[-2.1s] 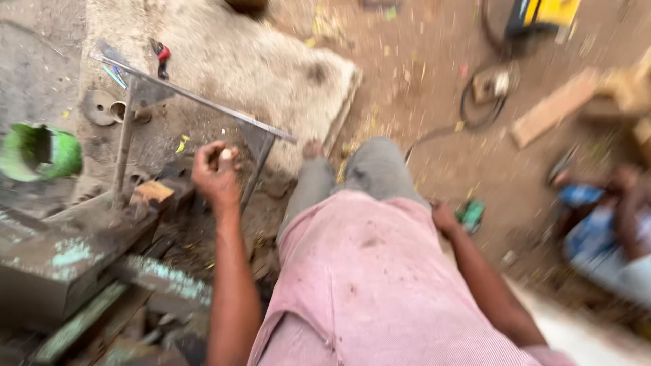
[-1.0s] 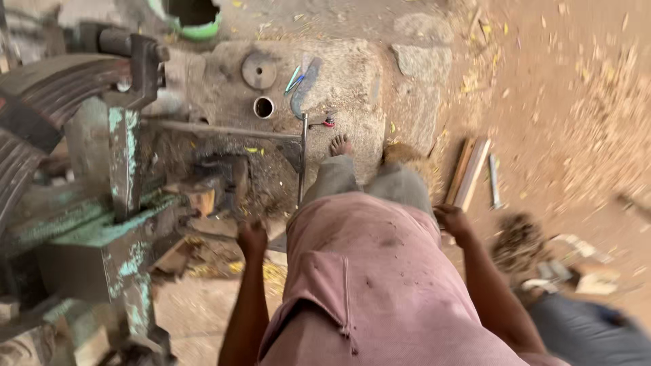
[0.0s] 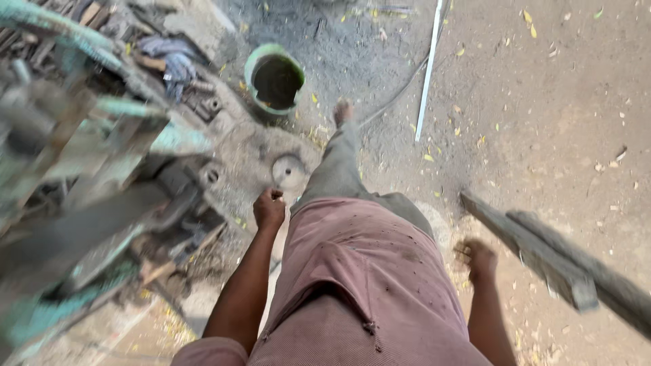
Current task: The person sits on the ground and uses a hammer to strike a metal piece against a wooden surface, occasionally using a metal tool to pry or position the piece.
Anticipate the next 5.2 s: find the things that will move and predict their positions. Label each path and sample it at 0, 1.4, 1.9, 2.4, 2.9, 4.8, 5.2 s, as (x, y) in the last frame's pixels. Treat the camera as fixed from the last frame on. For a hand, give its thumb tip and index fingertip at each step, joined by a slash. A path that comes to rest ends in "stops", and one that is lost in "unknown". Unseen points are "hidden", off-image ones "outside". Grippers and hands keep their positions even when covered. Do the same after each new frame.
left hand: (282, 200)/(280, 194) outside outside outside outside outside outside
right hand: (467, 234)/(462, 231) outside outside outside outside outside outside

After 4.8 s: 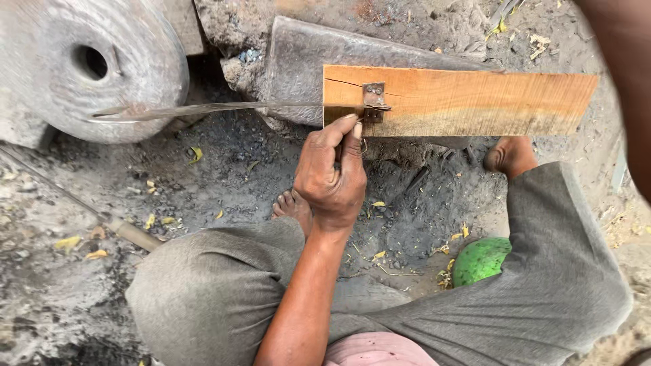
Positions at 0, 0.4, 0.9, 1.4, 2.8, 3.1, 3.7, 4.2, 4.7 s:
ball-peen hammer with wooden handle: hidden (586, 210) (474, 246) (465, 249) (446, 243) (443, 248) (438, 259) stops
small metal nail: hidden hidden (391, 126) (390, 144) hidden hidden hidden (378, 119) hidden
left hand: (357, 124)/(350, 117) (364, 117)/(358, 110) (374, 129)/(381, 121) (373, 146)/(380, 138) (338, 173)/(333, 173) (342, 177)/(337, 179) (367, 133)/(364, 121) (376, 126)/(372, 114) (365, 135)/(370, 125)
right hand: outside (590, 244)/(542, 231) (474, 272)/(456, 251) (462, 255)/(454, 246) (438, 235)/(434, 225) (437, 237)/(432, 228) (430, 243)/(428, 238) stops

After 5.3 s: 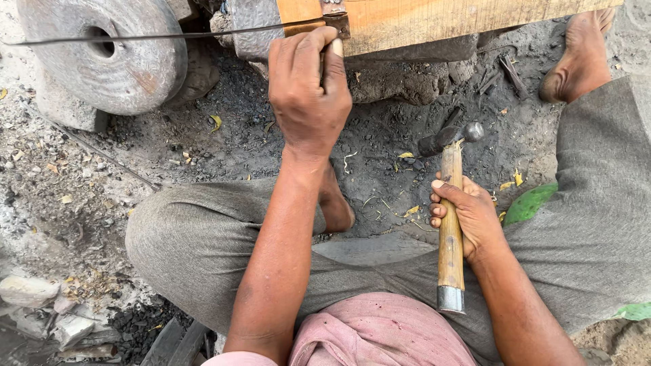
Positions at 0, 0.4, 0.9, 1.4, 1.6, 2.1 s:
ball-peen hammer with wooden handle: (452, 195) (450, 195) (447, 195) (436, 198) (430, 195) (384, 124)
left hand: (336, 40)/(331, 29) (330, 40)/(326, 24) (327, 37)/(324, 21) (330, 36)/(326, 24) (331, 34)/(317, 24) (327, 28)/(303, 21)
right hand: (437, 183)/(438, 178) (434, 183)/(437, 178) (432, 184)/(434, 180) (415, 196)/(423, 184) (410, 194)/(415, 178) (375, 152)/(392, 92)

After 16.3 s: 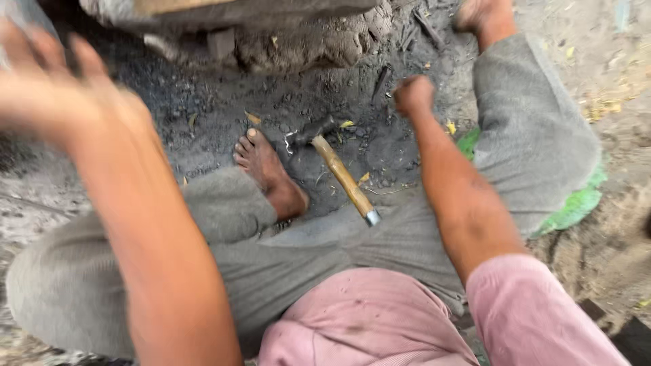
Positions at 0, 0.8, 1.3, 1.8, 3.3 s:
ball-peen hammer with wooden handle: (338, 169) (338, 169) (338, 169) (340, 167) (302, 71)
short dark metal punch: (381, 80) (348, 111) (315, 140) outside hidden
right hand: (391, 86)/(395, 83) (362, 103)/(365, 85) (345, 162)/(340, 135) (338, 181)/(345, 153) (333, 142)/outside

